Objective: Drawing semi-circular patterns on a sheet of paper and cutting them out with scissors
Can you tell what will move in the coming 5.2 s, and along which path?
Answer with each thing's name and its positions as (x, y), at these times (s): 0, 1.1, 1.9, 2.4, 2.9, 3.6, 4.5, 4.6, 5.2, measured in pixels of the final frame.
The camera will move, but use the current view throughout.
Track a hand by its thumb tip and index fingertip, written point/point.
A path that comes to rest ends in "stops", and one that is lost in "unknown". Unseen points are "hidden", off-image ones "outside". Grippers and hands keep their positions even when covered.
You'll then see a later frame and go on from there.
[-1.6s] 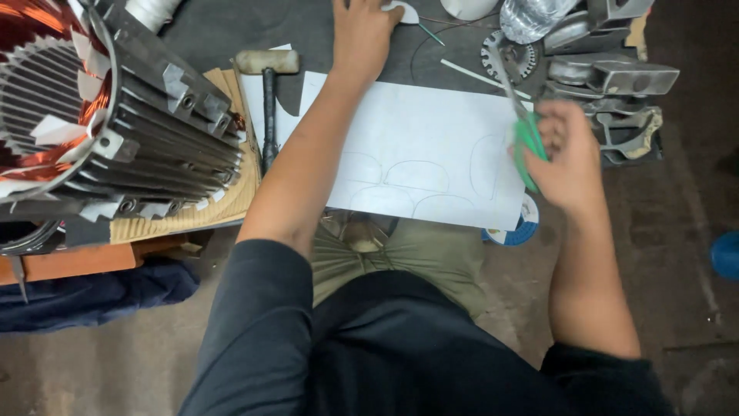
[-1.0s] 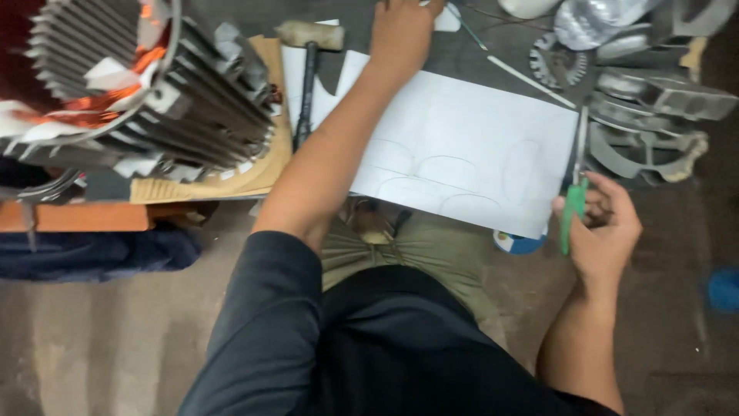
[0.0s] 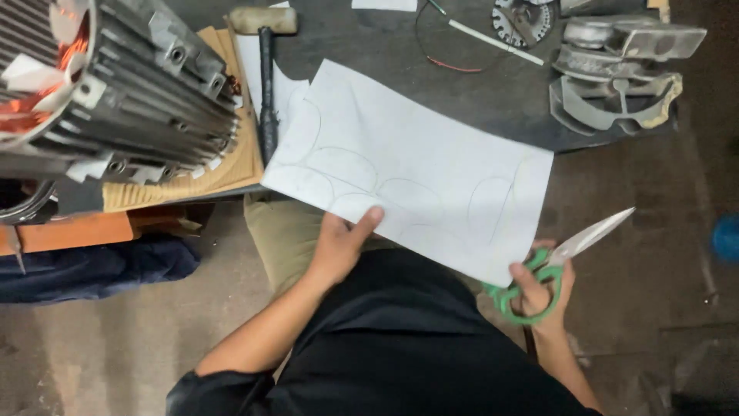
green-handled scissors: (552, 260) (447, 201) (440, 155) (434, 177) (439, 165) (452, 160) (468, 153) (484, 179) (456, 271)
large white paper sheet with drawn semicircles: (410, 176) (328, 163) (346, 137) (357, 167) (363, 151) (352, 130) (365, 128) (354, 138) (377, 151)
small white semicircular template: (385, 3) (385, 3) hidden hidden hidden (529, 70) (527, 82) stops
left hand: (378, 208)/(373, 197) (263, 127)/(239, 78) (379, 303)/(371, 273) unknown
right hand: (513, 259)/(533, 240) (406, 215)/(428, 189) (416, 184)/(428, 162) (420, 201)/(434, 180) (421, 188)/(430, 168) (421, 182)/(432, 167) (443, 167)/(465, 142) (453, 194)/(487, 174) (452, 290)/(439, 283)

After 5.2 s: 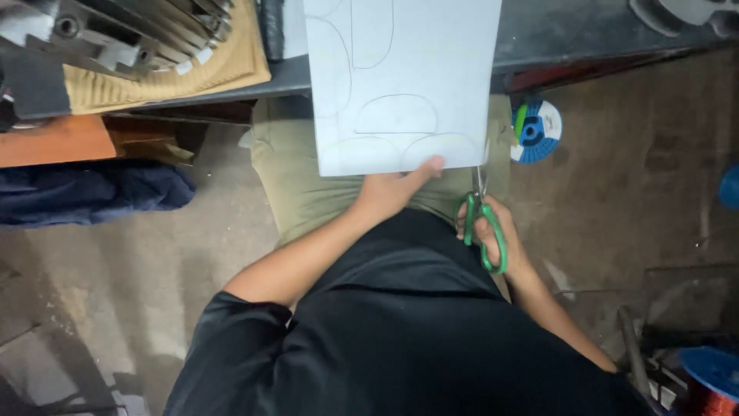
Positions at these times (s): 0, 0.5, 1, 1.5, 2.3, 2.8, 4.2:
green-handled scissors: (482, 201) (484, 207) (481, 212) (430, 191) (418, 171) (421, 165) (425, 138)
large white paper sheet with drawn semicircles: (404, 52) (387, 75) (406, 87) (383, 78) (444, 50) (432, 41) (444, 39)
left hand: (445, 168)/(424, 138) (444, 182)/(437, 161) (371, 208)/(373, 187) (322, 173)/(246, 146) (354, 115)/(313, 52) (354, 112)/(306, 43) (370, 131)/(324, 54)
right hand: (478, 220)/(460, 214) (490, 233)/(468, 229) (493, 231)/(488, 239) (432, 215)/(439, 216) (411, 187)/(416, 196) (404, 178)/(421, 191) (395, 158)/(411, 175)

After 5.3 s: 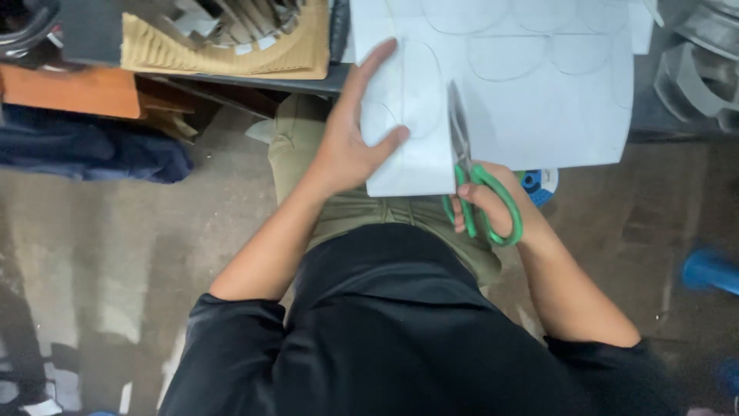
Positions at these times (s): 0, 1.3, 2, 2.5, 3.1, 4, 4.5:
green-handled scissors: (465, 164) (477, 120) (519, 11) outside outside (524, 47) (574, 26)
large white paper sheet with drawn semicircles: (502, 81) (554, 49) outside outside outside outside outside
white paper strip with three drawn semicircles: hidden hidden (442, 16) outside outside (423, 15) (436, 75)
left hand: (404, 123)/(389, 47) (425, 124)/(414, 30) (441, 42)/outside (428, 16)/outside outside (440, 49)/outside (459, 116)/(458, 97)
right hand: (456, 186)/(456, 202) (459, 126)/(472, 147) (496, 32)/(511, 62) outside/(497, 27) outside (467, 81)/(464, 59) (525, 77)/(535, 62)

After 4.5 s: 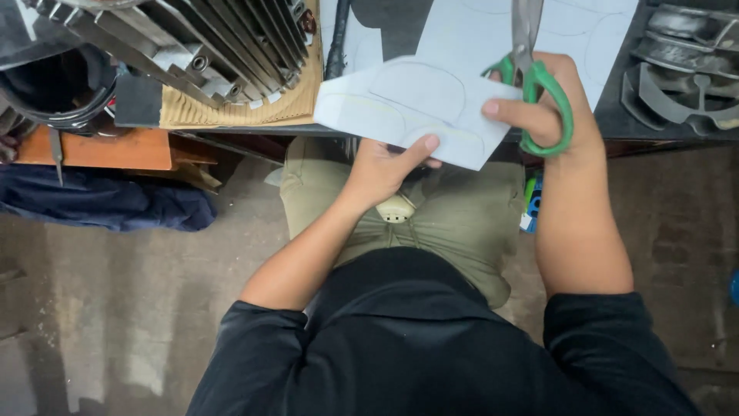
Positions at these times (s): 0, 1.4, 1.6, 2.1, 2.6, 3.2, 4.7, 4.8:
green-handled scissors: (523, 60) (468, 155) (469, 154) (477, 155) (479, 160) (477, 166) (472, 165) (471, 165)
white paper strip with three drawn semicircles: (413, 110) (394, 87) (398, 83) (409, 74) (413, 61) (415, 50) (456, 58) (453, 58)
left hand: (434, 140)/(435, 126) (457, 97)/(436, 83) (459, 102)/(435, 84) (473, 96)/(443, 77) (469, 91)/(446, 68) (465, 93)/(449, 63) (458, 100)/(436, 124) (456, 100)/(447, 116)
right hand: (489, 105)/(498, 92) (456, 190)/(446, 176) (457, 183)/(448, 176) (458, 184)/(456, 183) (463, 186)/(462, 187) (465, 188)/(459, 188) (459, 187)/(461, 192) (459, 190)/(460, 192)

